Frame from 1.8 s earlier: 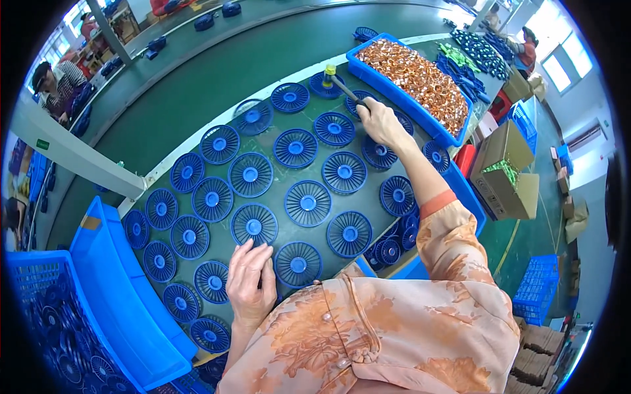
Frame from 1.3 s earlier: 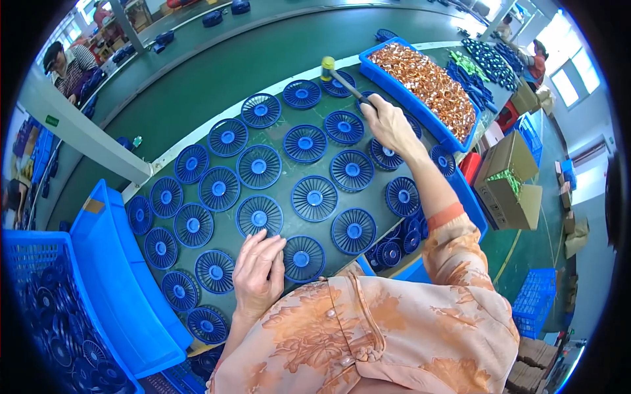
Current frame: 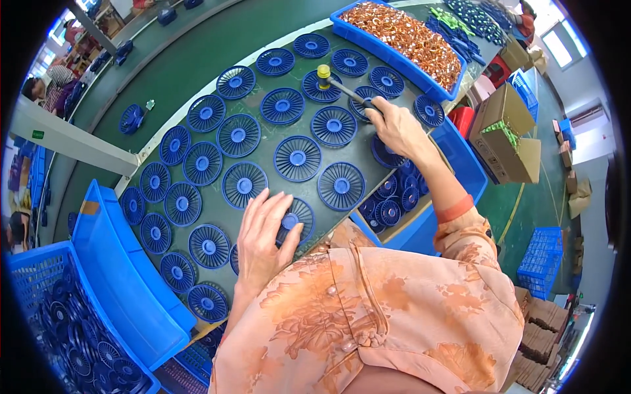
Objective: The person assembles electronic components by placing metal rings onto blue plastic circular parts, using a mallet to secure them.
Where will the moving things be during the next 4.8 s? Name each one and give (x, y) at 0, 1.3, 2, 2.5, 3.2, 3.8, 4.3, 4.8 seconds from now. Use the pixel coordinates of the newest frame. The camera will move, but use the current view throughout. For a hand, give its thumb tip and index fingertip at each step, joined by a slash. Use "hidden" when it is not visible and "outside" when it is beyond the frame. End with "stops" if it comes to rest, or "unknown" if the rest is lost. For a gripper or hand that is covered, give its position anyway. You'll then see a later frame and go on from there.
yellow-headed mallet: (347, 92) (367, 195) (331, 166) (310, 103) (256, 74) (227, 104) (252, 99) (268, 131)
left hand: (292, 226)/(285, 200) (301, 242)/(276, 201) (308, 238)/(284, 198) (315, 235)/(290, 192) (320, 236)/(296, 193) (321, 235)/(296, 194) (319, 235)/(293, 194) (315, 236)/(290, 196)
right hand: (372, 113)/(377, 111) (390, 217)/(393, 210) (359, 183)/(362, 177) (335, 123)/(341, 118) (277, 83)/(286, 81) (251, 110)/(256, 105) (280, 123)/(286, 119) (301, 148)/(306, 141)

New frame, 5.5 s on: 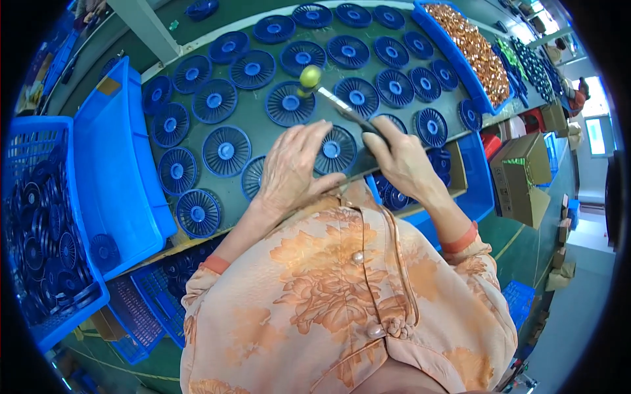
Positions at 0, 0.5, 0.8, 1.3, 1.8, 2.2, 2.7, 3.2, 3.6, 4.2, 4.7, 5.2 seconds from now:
yellow-headed mallet: (341, 106) (378, 162) (357, 98) (283, 56) (245, 9) (267, 44) (256, 34) (213, 63) (216, 62) (249, 98) (260, 142) (333, 141)
left hand: (338, 177)/(328, 125) (337, 172)/(325, 115) (337, 173)/(310, 109) (300, 209)/(268, 146) (272, 182)/(278, 151) (273, 183)/(281, 152) (272, 183)/(280, 152) (273, 181)/(277, 151) (284, 184)/(277, 151) (303, 198)/(275, 151) (303, 205)/(271, 164) (303, 184)/(260, 133)
right hand: (373, 140)/(375, 139) (393, 189)/(394, 178) (376, 136)/(373, 132) (314, 84)/(319, 77) (267, 26)/(278, 28) (294, 55)/(300, 51) (283, 49)/(290, 47) (244, 67)/(253, 65) (245, 68)/(250, 63) (283, 107)/(287, 101) (299, 150)/(303, 141) (354, 167)/(349, 155)

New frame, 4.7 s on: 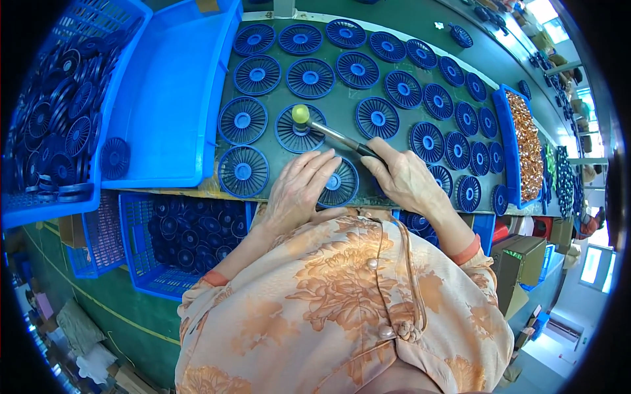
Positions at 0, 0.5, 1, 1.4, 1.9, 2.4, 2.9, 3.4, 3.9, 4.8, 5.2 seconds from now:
yellow-headed mallet: (335, 136) (402, 169) (384, 173) (298, 29) (283, 38) (290, 70) (282, 122) (287, 141) (292, 166) (536, 153) (536, 168)
round blue plastic grille: (244, 171) (244, 171) (244, 171) (244, 171) (244, 171) (244, 171) (244, 171) (244, 171) (244, 171) (273, 149) (299, 127)
left hand: (343, 210)/(335, 160) (351, 192)/(344, 130) (352, 191)/(344, 127) (285, 179)/(257, 138) (280, 185)/(247, 146) (278, 188)/(240, 150) (273, 185)/(231, 151) (276, 182)/(229, 149) (277, 181)/(228, 147) (278, 159)/(256, 121) (312, 185)/(293, 121)
right hand: (368, 162)/(372, 156) (409, 199)/(408, 188) (403, 201)/(406, 196) (322, 63)/(325, 62) (307, 51)/(315, 50) (319, 98)/(323, 93) (316, 144)/(320, 135) (319, 164)/(321, 154) (325, 181)/(329, 171) (530, 168)/(534, 170) (511, 161)/(526, 158)

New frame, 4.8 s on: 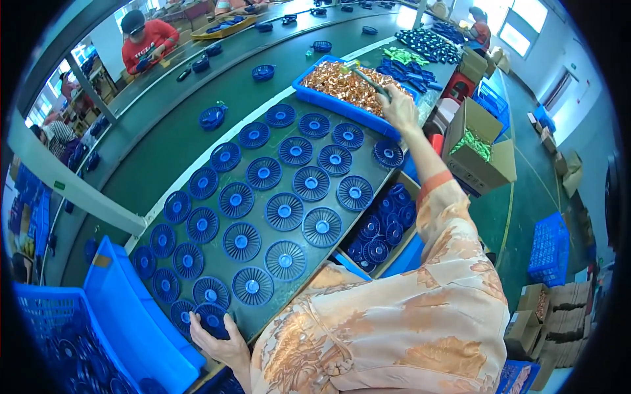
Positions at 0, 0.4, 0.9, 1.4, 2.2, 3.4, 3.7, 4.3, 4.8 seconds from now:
yellow-headed mallet: (368, 80) (381, 89) stops
round blue plastic grille: (144, 262) (144, 262) (144, 262) (144, 262) (144, 262) (144, 262) (144, 262) (144, 251) (161, 235)
round blue plastic grille: (212, 321) (209, 298) (247, 250) hidden hidden hidden hidden hidden hidden
round blue plastic grille: (211, 294) (211, 294) (216, 258) (210, 264) stops
round blue plastic grille: (252, 287) (252, 287) (286, 245) hidden hidden hidden hidden hidden hidden
round blue plastic grille: (177, 207) (177, 207) (177, 207) (177, 207) (177, 207) (177, 207) (177, 207) (177, 207) (190, 215)
round blue plastic grille: (242, 241) (242, 241) (262, 216) hidden hidden hidden hidden hidden hidden
round blue plastic grille: (285, 261) (285, 261) (317, 231) hidden hidden hidden hidden hidden hidden
round blue plastic grille: (322, 227) (322, 227) (350, 211) hidden hidden hidden hidden hidden hidden
round blue plastic grille: (355, 193) (355, 193) (361, 175) (396, 194) hidden hidden hidden hidden hidden
round blue plastic grille: (335, 160) (335, 160) (371, 148) (369, 138) (369, 138) (341, 178) (320, 161) (191, 181) (192, 211)
round blue plastic grille: (280, 116) (280, 116) (280, 116) (280, 116) (280, 116) (280, 116) (280, 116) (191, 183) (191, 213)
left hand: (225, 319)/(191, 313) (258, 312)/(206, 294) (316, 266)/(296, 229) (397, 237)/(407, 213) (273, 193)/(253, 153) (340, 186)/(335, 169) (184, 244)/(157, 236) (156, 241)/(134, 244) (174, 237)/(151, 221)
right hand: (377, 96)/(383, 91) (356, 119)/(362, 99) (357, 197)/(358, 178) (400, 214)/(406, 205) (277, 157)/(275, 136) (360, 192)/(368, 167) (302, 171)/(300, 144) (188, 195)/(179, 172) (193, 225)/(177, 205)

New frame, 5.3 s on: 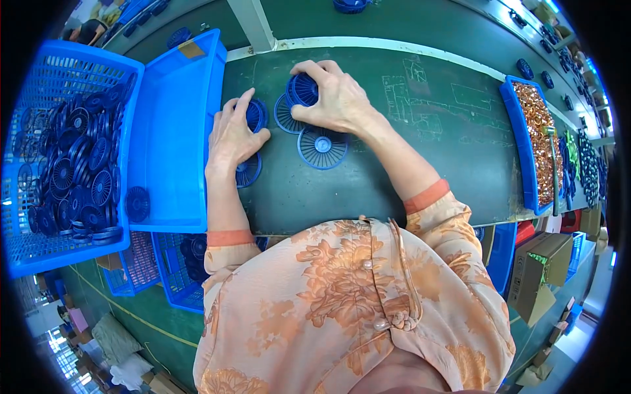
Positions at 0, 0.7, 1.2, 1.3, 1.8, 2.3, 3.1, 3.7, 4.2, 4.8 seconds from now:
cardboard box of blue grilles: (459, 249) (459, 249) (459, 249) (459, 249) (459, 249) (448, 247) (454, 247) (470, 269) (497, 344) (358, 117)
round blue plastic grille: (252, 115) (307, 101) (463, 245) (469, 264) hidden hidden hidden hidden hidden hidden
round blue plastic grille: (252, 118) (307, 104) (463, 246) (467, 265) hidden hidden hidden hidden hidden hidden
round blue plastic grille: (252, 116) (308, 103) (462, 245) (466, 264) hidden hidden hidden hidden hidden hidden
round blue plastic grille: (294, 112) (326, 149) (468, 249) (471, 256) hidden hidden hidden hidden hidden hidden
round blue plastic grille: (322, 145) (324, 154) (469, 251) (471, 258) hidden hidden hidden hidden hidden hidden
round blue plastic grille: (304, 90) (330, 146) (472, 250) (474, 257) hidden hidden hidden hidden hidden hidden
round blue plastic grille: (304, 92) (329, 149) (471, 250) (473, 257) hidden hidden hidden hidden hidden hidden
round blue plastic grille: (304, 87) (330, 143) (466, 244) (469, 253) hidden hidden hidden hidden hidden hidden
round blue plastic grille: (304, 89) (333, 147) (474, 250) (474, 257) hidden hidden hidden hidden hidden hidden
left hand: (263, 133)/(250, 90) (312, 122)/(314, 73) (442, 249)/(484, 222) (450, 266)/(489, 253) (424, 260)/(450, 249) (271, 172)/(249, 151) (430, 253)/(443, 241) (422, 258)/(447, 239) (428, 301)/(475, 250) (321, 149)/(282, 97)
right hand: (303, 108)/(303, 71) (327, 178)/(317, 134) (457, 246)/(482, 243) (468, 247)/(481, 251) (456, 250)/(466, 255) (444, 263)/(451, 271) (418, 257)/(422, 258) (434, 288)/(436, 284) (476, 354)/(479, 350) (493, 153)/(490, 146)

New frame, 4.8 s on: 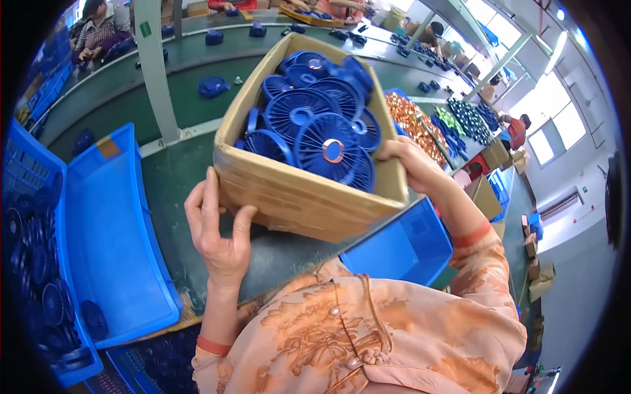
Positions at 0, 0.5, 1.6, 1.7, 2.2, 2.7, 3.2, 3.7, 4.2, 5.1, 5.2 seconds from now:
cardboard box of blue grilles: (311, 138) (298, 73) (371, 63) stops
handful of copper rings: hidden hidden hidden hidden hidden hidden hidden (280, 184) (298, 195) stops
left hand: (254, 206)/(217, 169) (253, 200)/(244, 178) (244, 204)/(242, 186) (242, 205)/(240, 188) (244, 206)/(242, 191) (245, 203)/(243, 188) (252, 196)/(250, 181) (232, 216)/(232, 201) unknown
right hand: (380, 153)/(376, 151) (335, 81)/(334, 86) (433, 128)/(444, 129) (432, 125)/(443, 124) (424, 125)/(427, 128) (430, 125)/(433, 129) (408, 107)/(407, 111) (274, 197)/(277, 192) (304, 160)/(301, 157) (326, 159)/(323, 153) (327, 159)/(324, 153)

